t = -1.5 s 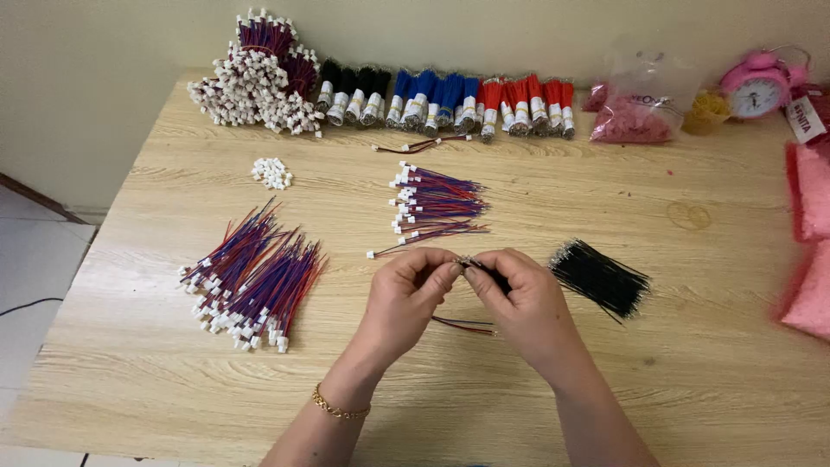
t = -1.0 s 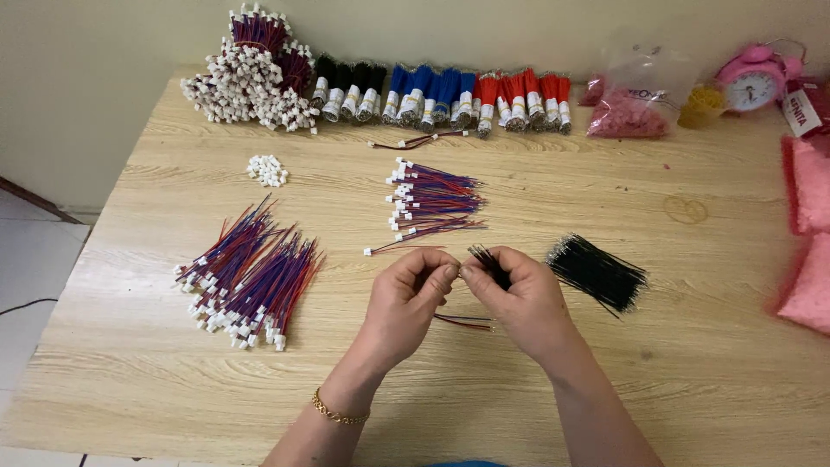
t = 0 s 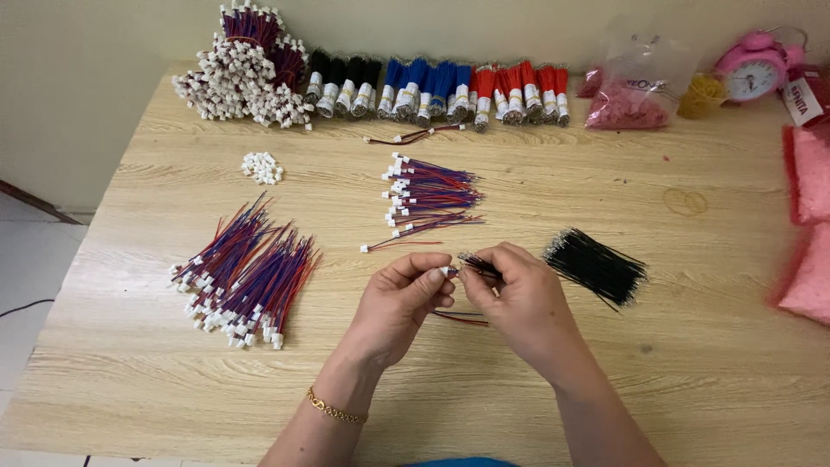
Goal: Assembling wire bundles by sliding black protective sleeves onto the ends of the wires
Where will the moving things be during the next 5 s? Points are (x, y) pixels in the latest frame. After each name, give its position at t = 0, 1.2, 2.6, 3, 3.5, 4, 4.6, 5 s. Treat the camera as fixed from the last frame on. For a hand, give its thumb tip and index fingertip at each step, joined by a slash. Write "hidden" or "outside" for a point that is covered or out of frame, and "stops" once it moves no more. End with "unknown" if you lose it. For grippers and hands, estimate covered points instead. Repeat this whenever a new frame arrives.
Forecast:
small bunch of black wires: (482, 267) (474, 260) (472, 267) (473, 270) (486, 270) (479, 272) (474, 274) (468, 281)
red and blue wire with white connector: (453, 271) (446, 316) stops
red and blue wire with white connector: (401, 240) (417, 252) (453, 268) (454, 269) (454, 270) (449, 271) (448, 272) (444, 281)
left hand: (440, 273)/(448, 261) (385, 258)/(385, 247) (445, 270)/(447, 271) (448, 268)/(450, 269) (443, 271)/(449, 264) (432, 269)/(441, 261) (436, 272)/(443, 263) (441, 283)/(446, 277)
right hand: (463, 271)/(466, 269) (468, 263)/(463, 264) (465, 270)/(462, 282) (463, 272)/(461, 281) (462, 274)/(463, 271) (461, 274)/(460, 273) (459, 275)/(461, 277) (453, 281)/(452, 286)

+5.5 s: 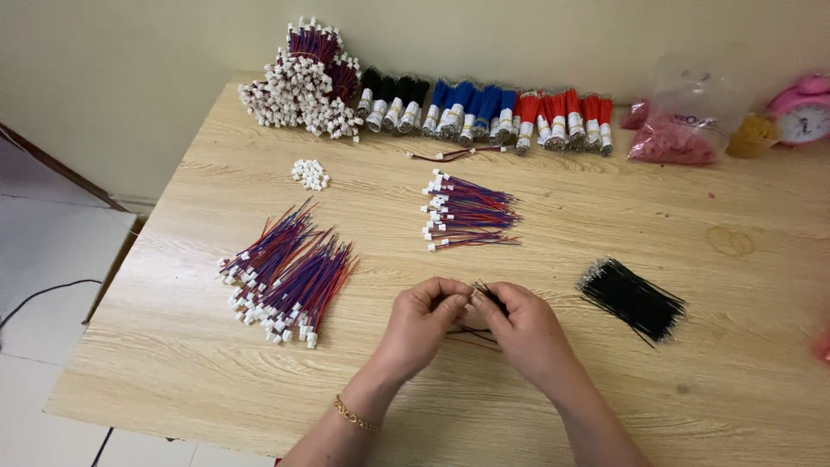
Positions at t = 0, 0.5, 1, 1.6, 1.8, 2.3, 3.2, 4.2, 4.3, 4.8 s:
small bunch of black wires: (493, 300) (523, 266) (507, 271) (507, 283) (514, 280) (514, 281) (507, 284) (495, 294) (506, 281) (522, 273)
red and blue wire with white connector: (468, 305) (485, 315) stops
red and blue wire with white connector: (473, 243) (474, 241) (464, 245) (480, 277) (479, 280) (481, 276) (483, 284) (476, 300) (479, 301) (484, 299)
left hand: (463, 298)/(469, 294) (440, 250)/(436, 241) (449, 254)/(448, 245) (473, 273)/(475, 278) (471, 271)/(475, 279) (467, 274)/(475, 267) (470, 281)/(479, 272) (466, 295)/(472, 290) (460, 293)/(468, 289) (449, 247)/(444, 239)
right hand: (474, 298)/(470, 298) (516, 272)/(510, 278) (498, 274)/(494, 280) (494, 283)/(491, 294) (491, 284)/(487, 275) (494, 280)/(493, 281) (493, 287)/(497, 288) (485, 293)/(495, 302) (494, 286)/(491, 286) (516, 276)/(512, 280)

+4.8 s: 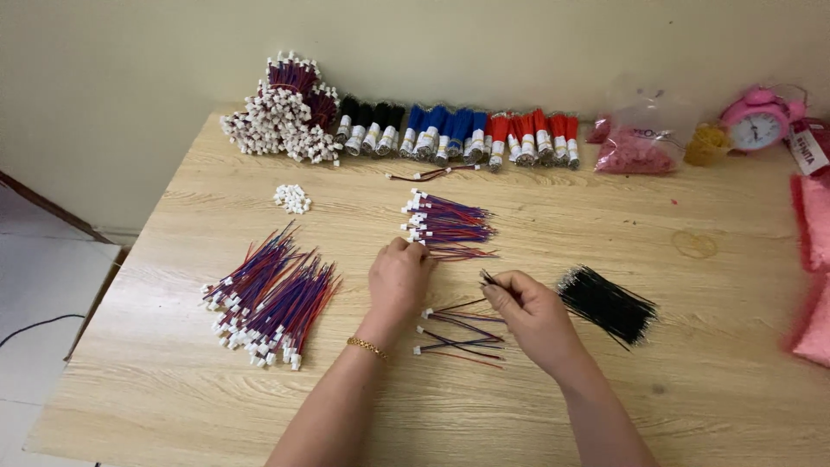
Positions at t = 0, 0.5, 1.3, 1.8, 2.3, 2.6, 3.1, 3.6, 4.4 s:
small bunch of black wires: (497, 285) (487, 283) (491, 292) (486, 296) (481, 297) (478, 302) (499, 274) (483, 284) (493, 290)
red and blue wire with white connector: (456, 256) (454, 273) (465, 289) (462, 297) (462, 299) stops
red and blue wire with white connector: hidden hidden hidden hidden (448, 255) (448, 255) (450, 255) (450, 253) (464, 287)
left hand: (429, 264)/(424, 257) (442, 280)/(448, 271) (450, 291)/(453, 275) (457, 298)/(457, 279) (460, 301)/(461, 285) (454, 306)/(453, 292) (419, 260)/(410, 253) (419, 264)/(417, 263) (458, 285)/(461, 284)
right hand: (491, 289)/(488, 293) (478, 286)/(474, 283) (476, 295)/(479, 295) (477, 302)/(479, 301) (470, 301)/(476, 302) (464, 308)/(464, 308) (496, 277)/(490, 282) (478, 286)/(472, 286) (475, 292)/(471, 291)

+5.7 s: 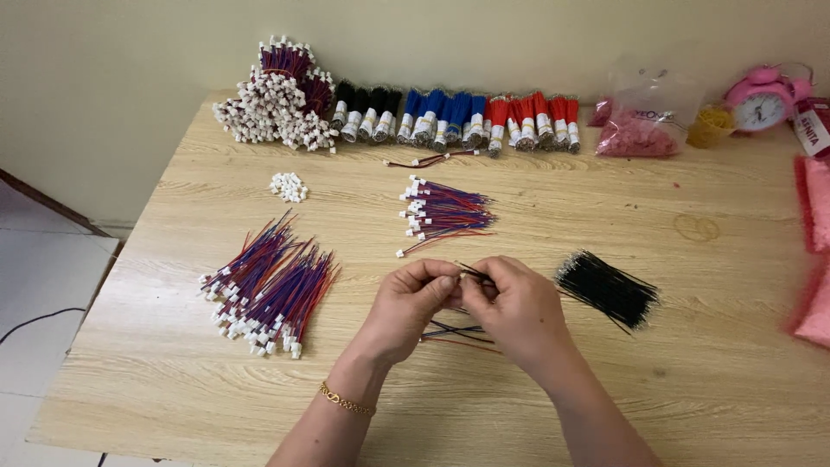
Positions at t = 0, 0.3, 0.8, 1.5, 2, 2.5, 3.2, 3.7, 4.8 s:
small bunch of black wires: (479, 275) (481, 267) (495, 262) (473, 273) (488, 274) (483, 273) (488, 277) (487, 277) (495, 249)
red and blue wire with white connector: (438, 237) (438, 237) (417, 241) (460, 271) (463, 274) (463, 278) (455, 279) (457, 279) (463, 284)
left hand: (452, 280)/(457, 270) (444, 285)/(450, 278) (406, 255)/(397, 248) (454, 268)/(455, 269) (457, 274)/(459, 270) (454, 275)/(456, 276) (446, 276)/(453, 259) (448, 280)/(453, 261) (426, 247)/(422, 236)
right hand: (466, 283)/(470, 283) (475, 271)/(469, 281) (490, 265)/(486, 266) (471, 279)/(464, 284) (472, 280)/(468, 279) (468, 274)/(467, 280) (474, 279)/(477, 278) (472, 285)/(473, 283) (497, 253)/(488, 262)

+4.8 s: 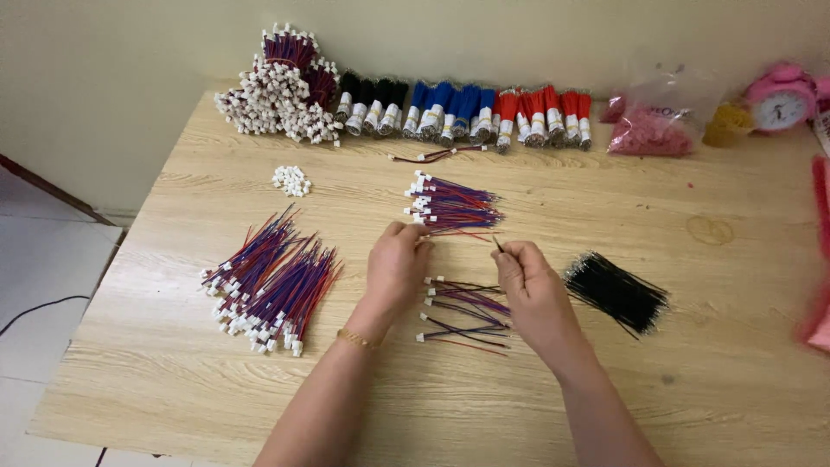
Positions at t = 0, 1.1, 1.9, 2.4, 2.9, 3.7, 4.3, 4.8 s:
small bunch of black wires: (501, 250) (485, 271) (494, 279) (494, 276) (485, 275) (499, 253) (515, 261) (511, 267)
red and blue wire with white connector: (456, 233) (467, 268) (467, 276) (468, 280) (466, 276) (474, 281) stops
left hand: (430, 245)/(426, 233) (457, 267)/(461, 264) (452, 272)/(461, 264) (454, 274)/(462, 265) (457, 276)/(463, 269) (434, 222)/(428, 212) (425, 229)/(420, 225) (423, 236)/(420, 221)
right hand: (503, 254)/(494, 263) (484, 274)/(476, 274) (479, 280)/(483, 280) (479, 279)/(481, 282) (472, 279)/(476, 283) (499, 259)/(496, 262) (497, 259)/(492, 261) (491, 266)/(484, 267)

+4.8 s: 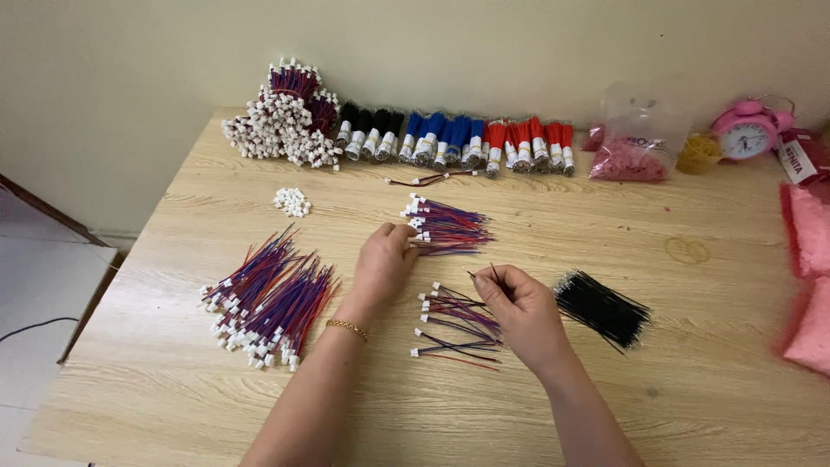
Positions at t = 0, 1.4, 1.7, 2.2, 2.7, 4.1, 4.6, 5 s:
small bunch of black wires: (499, 280) (485, 291) (488, 292) (484, 288) (475, 292) (484, 283) (479, 281) (479, 288)
red and blue wire with white connector: (445, 248) (461, 290) (463, 290) (462, 289) (459, 291) (462, 298) (462, 298) hidden
red and blue wire with white connector: hidden (444, 250) (444, 250) (444, 250) (444, 250) (441, 249) (446, 253) (461, 286)
left hand: (417, 254)/(413, 240) (441, 275)/(447, 268) (444, 275)/(448, 267) (445, 276)/(449, 267) (450, 289)/(451, 280) (413, 254)/(406, 249) (432, 266)/(437, 256) (445, 285)/(452, 275)
right hand: (480, 279)/(474, 281) (471, 292)/(475, 290) (473, 294)/(474, 295) (471, 294)/(473, 295) (462, 297)/(465, 302) (479, 287)/(473, 282) (477, 280)/(475, 280) (475, 290)/(477, 293)

